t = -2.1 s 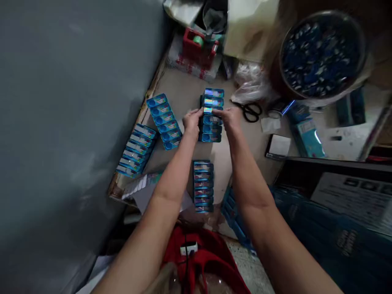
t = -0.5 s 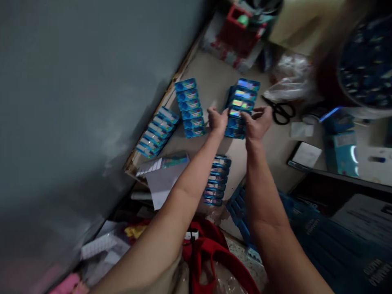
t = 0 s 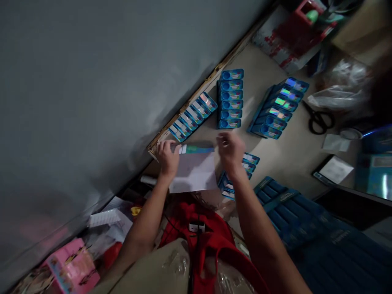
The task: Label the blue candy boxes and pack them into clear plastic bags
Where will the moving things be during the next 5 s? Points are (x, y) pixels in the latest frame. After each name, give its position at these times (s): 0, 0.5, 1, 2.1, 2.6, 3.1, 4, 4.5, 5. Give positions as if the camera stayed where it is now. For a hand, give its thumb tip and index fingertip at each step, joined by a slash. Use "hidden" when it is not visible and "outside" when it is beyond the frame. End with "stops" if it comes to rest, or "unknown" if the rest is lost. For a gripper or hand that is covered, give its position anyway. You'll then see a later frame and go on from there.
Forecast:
stack of blue candy boxes: (280, 109) (280, 109) (280, 109) (280, 109) (280, 109) (280, 109) (280, 109) (280, 104) (290, 118)
white label backing sheet: (193, 168) (189, 174) (189, 175) (195, 160) stops
left hand: (180, 146)/(178, 144) (186, 153)/(187, 153) (184, 152)/(184, 155) (267, 112)/(263, 117) (262, 110)/(260, 116) (269, 112)/(267, 120) (258, 119)/(255, 121) (265, 102)/(275, 88) (276, 111)/(280, 104)
right hand: (220, 138)/(219, 136) (196, 153)/(195, 145) (194, 167)/(190, 160) (276, 119)/(273, 124) (271, 118)/(278, 122) (302, 109)/(301, 124) (272, 125)/(282, 125) (293, 117)/(293, 115) (300, 125)/(291, 116)

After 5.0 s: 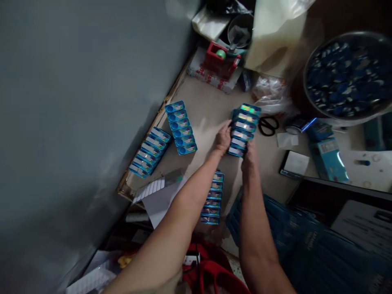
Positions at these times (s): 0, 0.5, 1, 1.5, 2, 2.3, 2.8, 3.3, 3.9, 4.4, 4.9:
stack of blue candy boxes: (243, 131) (257, 144) stops
stack of blue candy boxes: (181, 127) (181, 132) (199, 147) stops
white label backing sheet: (159, 198) (159, 198) (171, 204) (168, 212) (166, 216) (167, 214) (169, 211) (172, 204) stops
holographic label: hidden hidden hidden hidden hidden hidden hidden (179, 179) (194, 130) (197, 123) (198, 125)
left hand: (229, 128)/(231, 120) (180, 163)/(180, 158) (164, 191)/(157, 180) (162, 189)/(165, 189) (162, 193)/(163, 195) (163, 190)/(165, 191) (161, 189)/(163, 191) (164, 171)/(174, 172) (187, 128)/(186, 131) unknown
right hand: (249, 138)/(242, 130) (165, 116)/(168, 105) (189, 132)/(198, 121) (168, 188)/(167, 181) (177, 202)/(169, 192) (173, 199)/(171, 193) (173, 202)/(173, 200) (182, 179)/(186, 179) (203, 128)/(204, 131) (202, 122)/(205, 124) (209, 121)/(215, 121)

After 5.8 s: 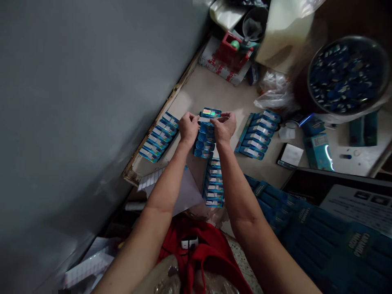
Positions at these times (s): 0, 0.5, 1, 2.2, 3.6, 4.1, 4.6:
white label backing sheet: (178, 189) (178, 189) (177, 194) (170, 195) (168, 187) stops
left hand: (198, 117)/(197, 120) (197, 123)/(198, 120) (177, 172)/(175, 165) (172, 168)/(175, 170) (197, 126)/(195, 131) (200, 125)/(197, 127) (205, 145)/(203, 146)
right hand: (212, 119)/(221, 115) (215, 122)/(223, 117) (188, 168)/(185, 166) (178, 173)/(175, 167) (210, 128)/(212, 131) (210, 129)/(222, 129) (205, 127)/(215, 134)

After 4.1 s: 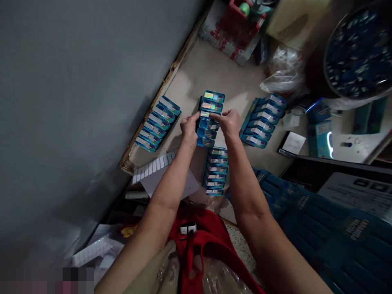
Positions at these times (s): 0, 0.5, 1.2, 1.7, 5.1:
holographic label: hidden (208, 133) (203, 125) (206, 125) hidden
left hand: (200, 112)/(197, 114) (207, 133)/(204, 134) (199, 121)/(197, 123) (201, 121)/(197, 124) (143, 243)/(140, 242)
right hand: (211, 116)/(224, 116) (206, 113)/(217, 121) (210, 122)/(219, 119) (210, 123)/(221, 120) (212, 239)/(214, 236)

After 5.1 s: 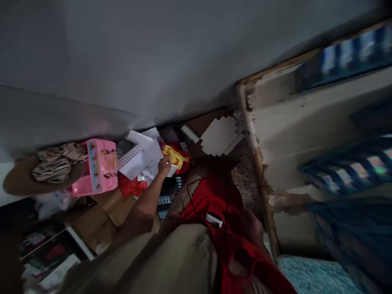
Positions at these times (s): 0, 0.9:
right hand: (242, 213)/(239, 213) (208, 182)/(211, 184)

